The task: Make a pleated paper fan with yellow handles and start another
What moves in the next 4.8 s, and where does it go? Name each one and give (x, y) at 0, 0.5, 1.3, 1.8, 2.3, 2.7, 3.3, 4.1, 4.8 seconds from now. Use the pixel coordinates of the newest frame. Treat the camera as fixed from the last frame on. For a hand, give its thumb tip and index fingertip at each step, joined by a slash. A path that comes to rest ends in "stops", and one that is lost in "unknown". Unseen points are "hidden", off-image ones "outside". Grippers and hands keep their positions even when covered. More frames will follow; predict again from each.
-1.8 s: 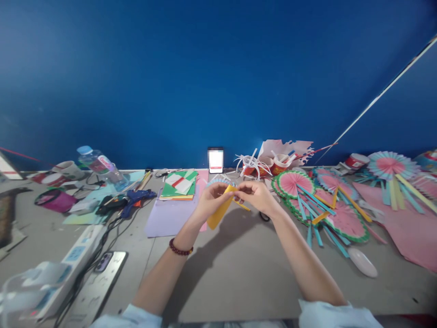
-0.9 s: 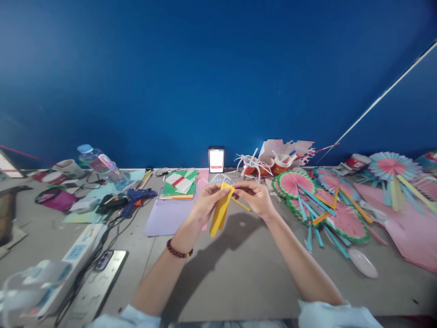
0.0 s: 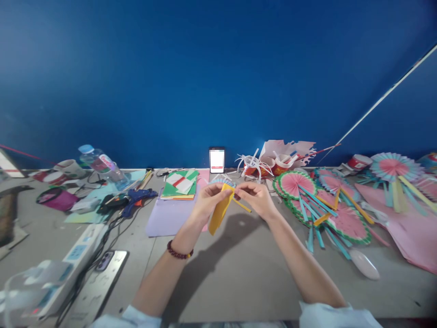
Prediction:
yellow paper strip: (221, 208) (222, 206) (226, 213) (230, 206) (230, 207) (230, 205) (233, 202) (244, 193) (245, 187)
left hand: (233, 191)/(229, 193) (228, 187)/(226, 191) (239, 195)/(236, 199) (239, 198)/(234, 202) (239, 200)/(234, 202) (239, 198)/(232, 203) (238, 196)/(233, 199) (240, 200)/(237, 201) (239, 197)/(235, 200)
right hand: (235, 191)/(234, 192) (236, 189)/(237, 192) (235, 191)/(235, 194) (244, 182)/(243, 185) (243, 182)/(242, 186) (243, 180)/(241, 184) (233, 189)/(234, 191) (244, 181)/(246, 182) (235, 188)/(237, 190)

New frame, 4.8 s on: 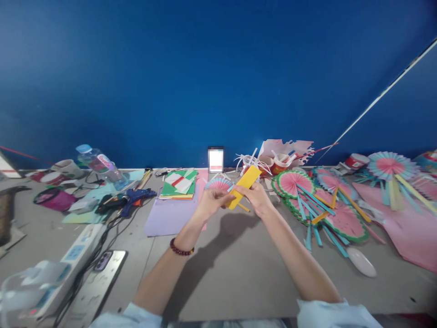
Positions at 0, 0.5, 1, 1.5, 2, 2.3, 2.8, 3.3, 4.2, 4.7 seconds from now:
yellow paper strip: (244, 186) (247, 184) (244, 184) (245, 187) (244, 191) (244, 191) (240, 188) (233, 185) (231, 187) (227, 210)
left hand: (237, 196)/(233, 199) (238, 194)/(235, 198) (234, 191)/(230, 202) (234, 194)/(230, 205) (234, 196)/(233, 204) (231, 198)/(236, 199) (226, 194)/(228, 196) (228, 190)/(220, 187) (211, 187)/(219, 181) (235, 203)/(239, 203)
right hand: (234, 187)/(236, 189) (237, 184)/(237, 187) (231, 189)/(232, 190) (243, 179)/(245, 180) (256, 172)/(257, 173) (257, 173)/(259, 173) (255, 173)/(256, 174) (250, 175)/(251, 174) (254, 185)/(251, 181) (243, 201)/(237, 201)

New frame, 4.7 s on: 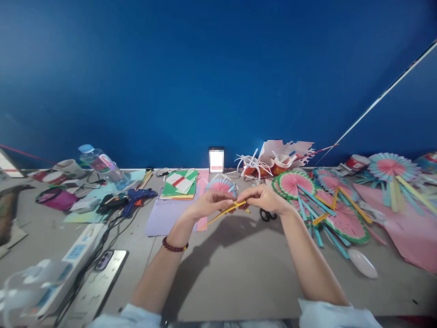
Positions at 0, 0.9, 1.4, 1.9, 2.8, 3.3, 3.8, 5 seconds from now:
yellow paper strip: (227, 210) (222, 203) (222, 208) (229, 191) (222, 200) (218, 200) (220, 210) (223, 208)
left hand: (235, 203)/(239, 203) (232, 194)/(231, 190) (231, 189)/(237, 196) (232, 190)/(232, 188) (231, 189)/(231, 193) (230, 190)/(230, 193) (237, 199)/(237, 206) (237, 192)/(241, 201)
right hand: (244, 201)/(237, 201) (236, 189)/(235, 188) (234, 189)/(236, 188) (234, 190)/(233, 186) (235, 186)/(235, 187) (238, 190)/(232, 183) (240, 196)/(237, 197) (237, 187)/(238, 186)

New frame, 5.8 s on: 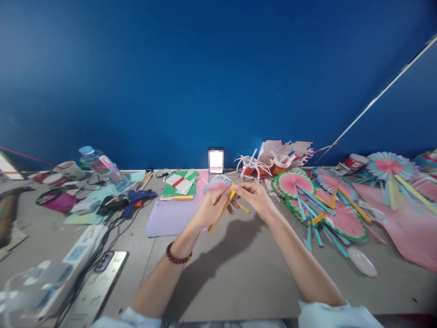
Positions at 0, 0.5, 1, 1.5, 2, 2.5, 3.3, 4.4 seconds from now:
yellow paper strip: (223, 208) (224, 211) (226, 209) (227, 208) (226, 207) (227, 208) (233, 202) (239, 191)
left hand: (236, 190)/(238, 201) (240, 194)/(241, 201) (242, 197)/(242, 202) (240, 196)/(242, 204) (239, 194)/(241, 201) (240, 195)/(241, 203) (241, 201)/(242, 206) (242, 201)/(241, 204)
right hand: (234, 188)/(232, 191) (236, 186)/(234, 193) (238, 184)/(237, 191) (238, 184)/(237, 191) (234, 190)/(233, 197) (235, 188)/(240, 201) (244, 179)/(241, 190) (243, 180)/(241, 188)

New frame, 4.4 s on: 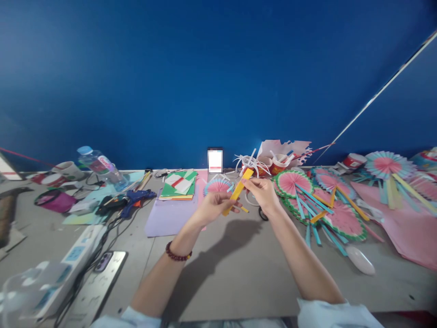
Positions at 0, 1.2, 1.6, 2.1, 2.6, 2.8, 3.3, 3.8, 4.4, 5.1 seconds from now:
yellow paper strip: (238, 190) (240, 183) (240, 183) (244, 178) (245, 177) (244, 178) (240, 179) (230, 185) stops
left hand: (241, 201)/(240, 204) (238, 198)/(237, 202) (238, 198)/(235, 201) (239, 197)/(238, 191) (237, 195)/(236, 198) (236, 195)/(233, 199) (233, 192)/(230, 192) (224, 189)/(224, 189) (221, 187)/(221, 185) (219, 189)/(220, 185)

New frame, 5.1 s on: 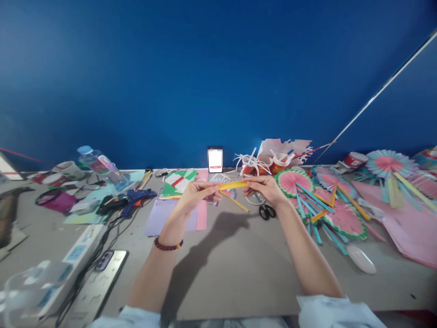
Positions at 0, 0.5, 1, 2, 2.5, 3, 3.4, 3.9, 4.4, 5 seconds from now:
yellow paper strip: (227, 186) (226, 189) (226, 196) (218, 214) (218, 207) (218, 209) (219, 209) (220, 211) (221, 208) (223, 209)
left hand: (220, 188)/(220, 184) (216, 190)/(219, 187) (209, 204)/(220, 198) (236, 204)/(239, 204) (233, 199)/(232, 198) (233, 201)/(231, 200) (232, 199)/(229, 202) (235, 198)/(231, 201) (235, 199)/(232, 203) (235, 201)/(233, 205)
right hand: (248, 184)/(241, 180) (252, 188)/(246, 186) (254, 191)/(249, 191) (240, 202)/(234, 202) (236, 195)/(233, 193) (235, 189)/(233, 194) (234, 190)/(234, 194) (231, 195)/(230, 196) (234, 190)/(235, 194) (233, 188)/(235, 193)

